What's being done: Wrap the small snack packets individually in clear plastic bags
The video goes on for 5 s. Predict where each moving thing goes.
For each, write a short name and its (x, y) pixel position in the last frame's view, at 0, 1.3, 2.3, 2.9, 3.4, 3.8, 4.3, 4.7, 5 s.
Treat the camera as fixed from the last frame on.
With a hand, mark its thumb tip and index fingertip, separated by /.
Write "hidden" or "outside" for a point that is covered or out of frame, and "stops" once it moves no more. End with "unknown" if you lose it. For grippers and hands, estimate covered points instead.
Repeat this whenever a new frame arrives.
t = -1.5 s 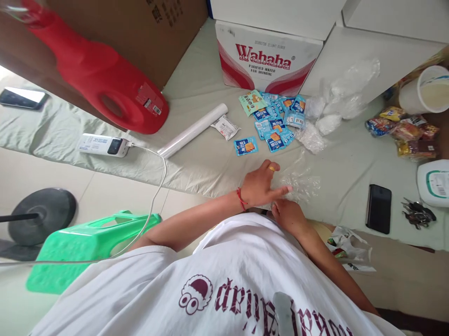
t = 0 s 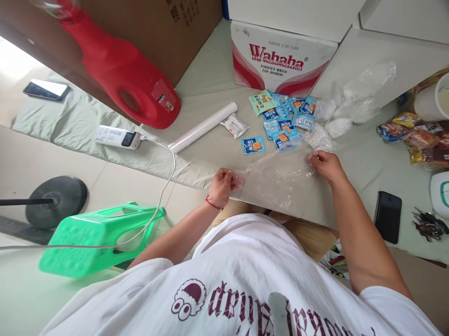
clear plastic wrap sheet: (279, 179) (280, 178) (273, 185) (273, 185) (273, 185) (273, 185) (273, 170) (269, 167) (275, 168)
white snack packet: (234, 126) (234, 126) (234, 126) (267, 128) (271, 174) stops
left hand: (234, 170)/(231, 174) (263, 163)/(268, 166) (256, 177)/(261, 165) (258, 173)/(260, 160) (250, 169)/(254, 156) (239, 206)/(248, 202) (241, 175)/(242, 177) (236, 157)/(237, 151) (242, 161)/(252, 154)
right hand: (308, 158)/(308, 159) (244, 172)/(243, 165) (254, 138)/(256, 128) (268, 138)/(269, 120) (279, 186)/(278, 166) (291, 216)/(287, 203) (305, 184)/(301, 184) (299, 167)/(298, 163) (305, 163)/(302, 153)

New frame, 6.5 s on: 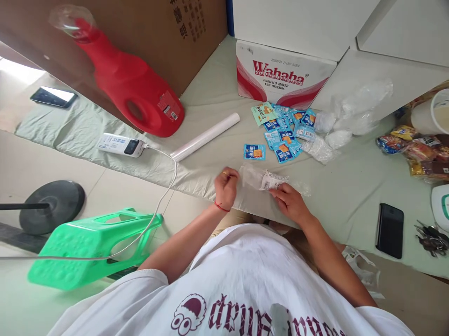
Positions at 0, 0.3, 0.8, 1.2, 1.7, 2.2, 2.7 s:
clear plastic wrap sheet: (267, 181) (269, 182) (285, 183) (286, 188) (273, 176) (275, 178) (283, 185)
white snack packet: (274, 182) (272, 182) (279, 179) (280, 184) (273, 177) (275, 179) (283, 185)
left hand: (234, 176)/(241, 176) (256, 171)/(243, 158) (274, 184)/(278, 181) (274, 188)/(279, 181) (275, 192)/(278, 189) (274, 186)/(271, 179) (272, 195)/(276, 187)
right hand: (276, 196)/(266, 193) (276, 199)/(271, 189) (274, 195)/(269, 190) (301, 184)/(306, 180) (278, 170)/(280, 174) (283, 173)/(280, 174) (288, 185)/(286, 185)

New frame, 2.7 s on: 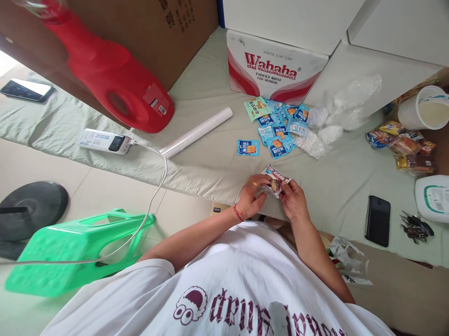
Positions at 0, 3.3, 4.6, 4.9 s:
white snack packet: (276, 180) (389, 141) stops
crinkled clear plastic sheet: (312, 145) (312, 145) (294, 181) (288, 192)
left hand: (265, 190)/(269, 183) (218, 182)/(220, 179) (254, 177)/(257, 176) (287, 184)/(263, 166)

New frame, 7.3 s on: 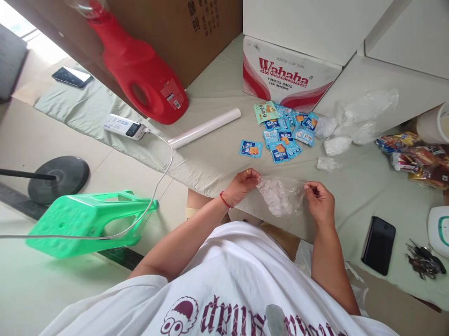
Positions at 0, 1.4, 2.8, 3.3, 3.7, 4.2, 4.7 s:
crinkled clear plastic sheet: (282, 194) (268, 199) (276, 200) (280, 199) (283, 200) (276, 189) (267, 189)
small crumpled plastic wad: (327, 164) (361, 146) (356, 147) stops
left hand: (264, 181)/(258, 180) (247, 180)/(243, 180) (258, 179)/(252, 179) (264, 188)/(253, 174) (252, 184)/(251, 185) (236, 168)/(230, 164) (281, 190)/(276, 193)
right hand: (305, 186)/(304, 186) (360, 143)/(376, 135) (304, 189)/(307, 189) (306, 191)/(308, 191) (312, 192)/(315, 192) (310, 195)/(310, 193) (271, 223)/(265, 220)

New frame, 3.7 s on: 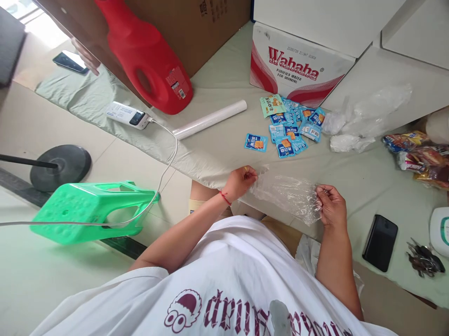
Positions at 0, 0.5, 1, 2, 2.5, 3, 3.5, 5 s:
crinkled clear plastic sheet: (288, 194) (282, 183) (273, 183) (277, 181) (279, 184) (272, 188) stops
left hand: (257, 177)/(256, 178) (241, 160)/(236, 156) (286, 185)/(280, 188) (242, 167)/(237, 166) (260, 168)/(264, 160) (246, 184)/(242, 176) (262, 174)/(267, 164) (253, 173)/(256, 157)
right hand: (317, 188)/(319, 188) (315, 190)/(315, 189) (276, 217)/(270, 213) (316, 199)/(313, 203) (306, 177)/(307, 176) (315, 142)/(312, 142) (270, 218)/(269, 207) (309, 142)/(315, 125)

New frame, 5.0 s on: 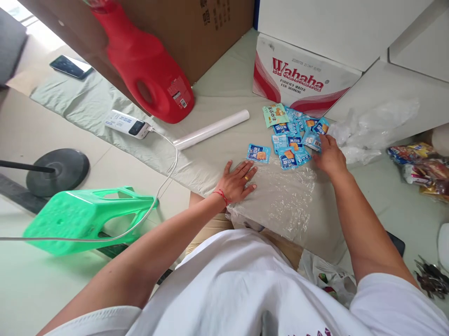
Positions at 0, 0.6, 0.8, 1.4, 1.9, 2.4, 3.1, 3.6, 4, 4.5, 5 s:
crinkled clear plastic sheet: (277, 201) (277, 201) (277, 201) (277, 201) (277, 201) (277, 201) (277, 201) (277, 201) (277, 201) (275, 199) (272, 187)
green snack packet: (275, 115) (274, 114) (272, 112) (272, 180) (266, 199) stops
pale blue snack packet: (312, 141) (312, 141) (313, 141) (313, 141) (312, 141) (295, 180) (272, 187) (277, 186) stops
left hand: (255, 185)/(259, 169) (255, 185)/(258, 169) (255, 185)/(258, 169) (255, 184)/(258, 169) (254, 182)/(258, 169) (255, 183)/(258, 168) (249, 179)/(255, 166) (248, 182)/(254, 170) (237, 218)/(248, 204) (236, 203)/(241, 203) (241, 182)/(242, 164)
right hand: (313, 154)/(319, 137) (277, 120)/(289, 111) (267, 120)/(279, 113) (284, 194)/(276, 180) (308, 146)/(318, 134) (295, 187)/(295, 172) (266, 204)/(265, 189) (267, 202)/(259, 193) (283, 229)/(282, 210) (297, 226)/(291, 223) (294, 183)/(292, 170)

